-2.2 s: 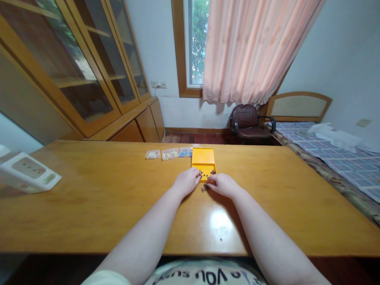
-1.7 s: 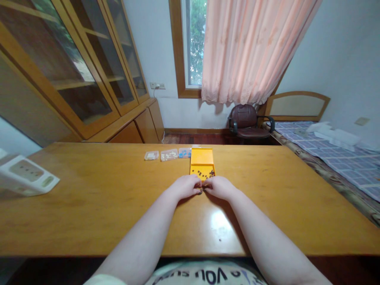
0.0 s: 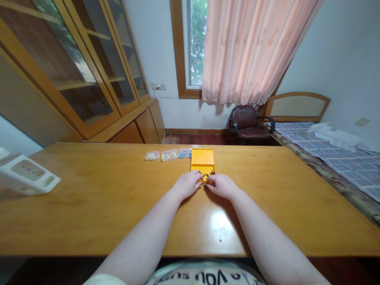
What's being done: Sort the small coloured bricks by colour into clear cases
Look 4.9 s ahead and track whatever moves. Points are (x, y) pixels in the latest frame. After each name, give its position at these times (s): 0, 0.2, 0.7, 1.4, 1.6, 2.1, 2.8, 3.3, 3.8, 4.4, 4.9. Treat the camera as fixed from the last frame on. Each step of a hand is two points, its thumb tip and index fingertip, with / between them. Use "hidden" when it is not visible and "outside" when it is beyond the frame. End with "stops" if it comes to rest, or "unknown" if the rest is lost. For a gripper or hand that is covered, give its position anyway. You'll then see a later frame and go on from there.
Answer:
left hand: (201, 183)/(202, 181) (205, 189)/(205, 188) (204, 187)/(203, 189) (204, 187)/(205, 187) (202, 186)/(201, 188) (201, 180)/(200, 181) (198, 188)/(197, 189) (196, 176)/(197, 173) (205, 184)/(206, 186) (213, 189)/(213, 189) (198, 174)/(199, 173)
right hand: (207, 185)/(208, 186) (211, 187)/(211, 188) (209, 186)/(209, 188) (208, 187)/(208, 189) (208, 187)/(209, 189) (209, 184)/(210, 185) (210, 186)/(209, 187) (210, 185)/(211, 187) (210, 182)/(210, 183) (215, 172)/(214, 170) (212, 180)/(212, 180)

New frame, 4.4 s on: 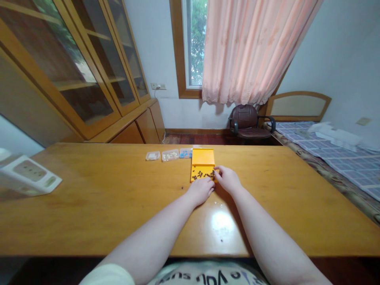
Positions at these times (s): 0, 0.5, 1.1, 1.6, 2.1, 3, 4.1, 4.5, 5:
yellow hinged plastic case: (203, 166) (203, 166) (203, 166) (203, 166) (205, 167) (204, 167) (202, 179) (204, 181) (200, 171)
left hand: (214, 189)/(214, 189) (199, 174)/(200, 173) (182, 189)/(183, 187) (182, 186)/(182, 188) (198, 165)/(198, 159) (194, 170)/(191, 155) (194, 165)/(197, 160) (197, 192)/(203, 168) (196, 177)/(197, 165)
right hand: (215, 172)/(214, 169) (212, 180)/(213, 180) (214, 188)/(214, 189) (213, 174)/(212, 174) (216, 169)/(214, 169) (216, 166)/(217, 157) (223, 162)/(218, 164) (213, 176)/(213, 167) (217, 174)/(218, 166)

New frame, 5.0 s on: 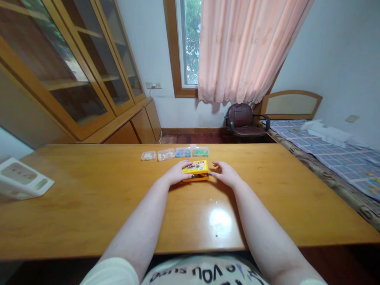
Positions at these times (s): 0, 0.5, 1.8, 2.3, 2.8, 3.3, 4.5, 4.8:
left hand: (192, 176)/(192, 164) (194, 172)/(193, 163) (189, 163)/(187, 158) (181, 161)/(184, 159) (182, 163)/(185, 159) (183, 163)/(184, 155) (190, 169)/(190, 161) (194, 170)/(194, 162)
right hand: (212, 173)/(213, 165) (223, 179)/(224, 180) (224, 176)/(222, 176) (223, 176)/(222, 176) (214, 167)/(213, 168) (217, 160)/(212, 162) (203, 175)/(202, 165) (206, 171)/(205, 167)

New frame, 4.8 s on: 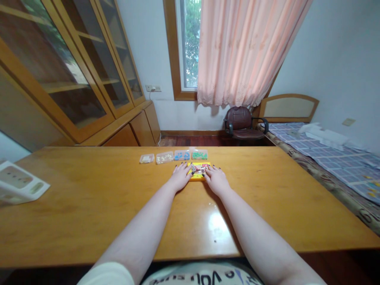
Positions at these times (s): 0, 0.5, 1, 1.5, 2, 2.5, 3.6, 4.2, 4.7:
yellow hinged plastic case: (199, 171) (205, 171) (205, 171) (198, 177) (196, 177) stops
clear case of green bricks: (199, 155) (199, 155) (203, 153) (200, 161) (197, 173) (195, 175) stops
clear case of blue bricks: (182, 155) (182, 155) (182, 155) (182, 155) (182, 155) (183, 155) (194, 171) stops
left hand: (192, 173)/(192, 165) (197, 174)/(196, 164) (201, 160)/(202, 150) (198, 168)/(198, 156) (195, 184)/(194, 166) (179, 165)/(183, 156) (189, 179)/(191, 164) (168, 164)/(164, 153) (170, 167)/(169, 158)
right hand: (205, 175)/(204, 170) (202, 178)/(201, 168) (202, 176)/(201, 169) (208, 170)/(206, 165) (203, 177)/(202, 164) (201, 179)/(201, 166) (196, 184)/(202, 165) (198, 185)/(204, 164) (200, 182)/(207, 162)

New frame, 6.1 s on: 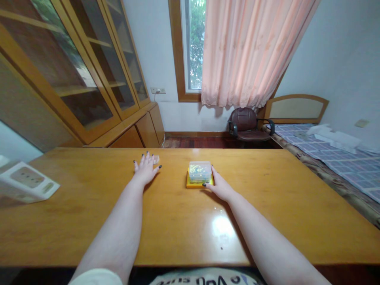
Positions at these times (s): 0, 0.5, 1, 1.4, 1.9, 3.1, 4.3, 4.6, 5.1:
yellow hinged plastic case: (199, 180) (199, 180) (199, 180) (199, 180) (200, 181) (243, 167) (256, 167) (255, 168) (259, 172)
clear case of green bricks: (200, 179) (200, 179) (200, 179) (200, 179) (200, 179) (247, 166) (260, 167) stops
clear case of blue bricks: (200, 175) (200, 175) (200, 175) (200, 175) (200, 175) (247, 162) (261, 163) stops
clear case of cream bricks: (200, 169) (200, 169) (200, 169) (200, 169) (200, 170) (248, 158) (262, 158) stops
small clear case of pale bricks: (154, 160) (167, 165) (182, 157) (198, 165) (200, 165) (246, 152) (261, 152) stops
left hand: (160, 166)/(156, 156) (164, 167)/(161, 158) (179, 163)/(175, 152) (195, 170)/(191, 160) (179, 166)/(178, 158) (177, 165)/(179, 163) (181, 165)/(182, 165) (182, 165)/(184, 165) (191, 187)/(190, 178)

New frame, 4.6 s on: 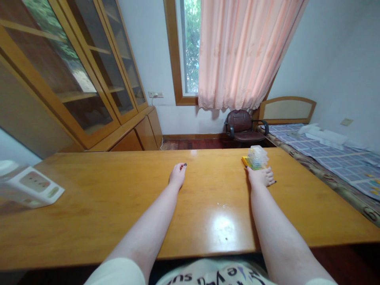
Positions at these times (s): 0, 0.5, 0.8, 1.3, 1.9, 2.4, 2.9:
left hand: (185, 165)/(185, 166) (193, 186)/(192, 177) (201, 180)/(195, 171) unknown
right hand: (247, 167)/(271, 168) (235, 180)/(245, 170) (211, 180)/(214, 168) (207, 179)/(210, 169) unknown

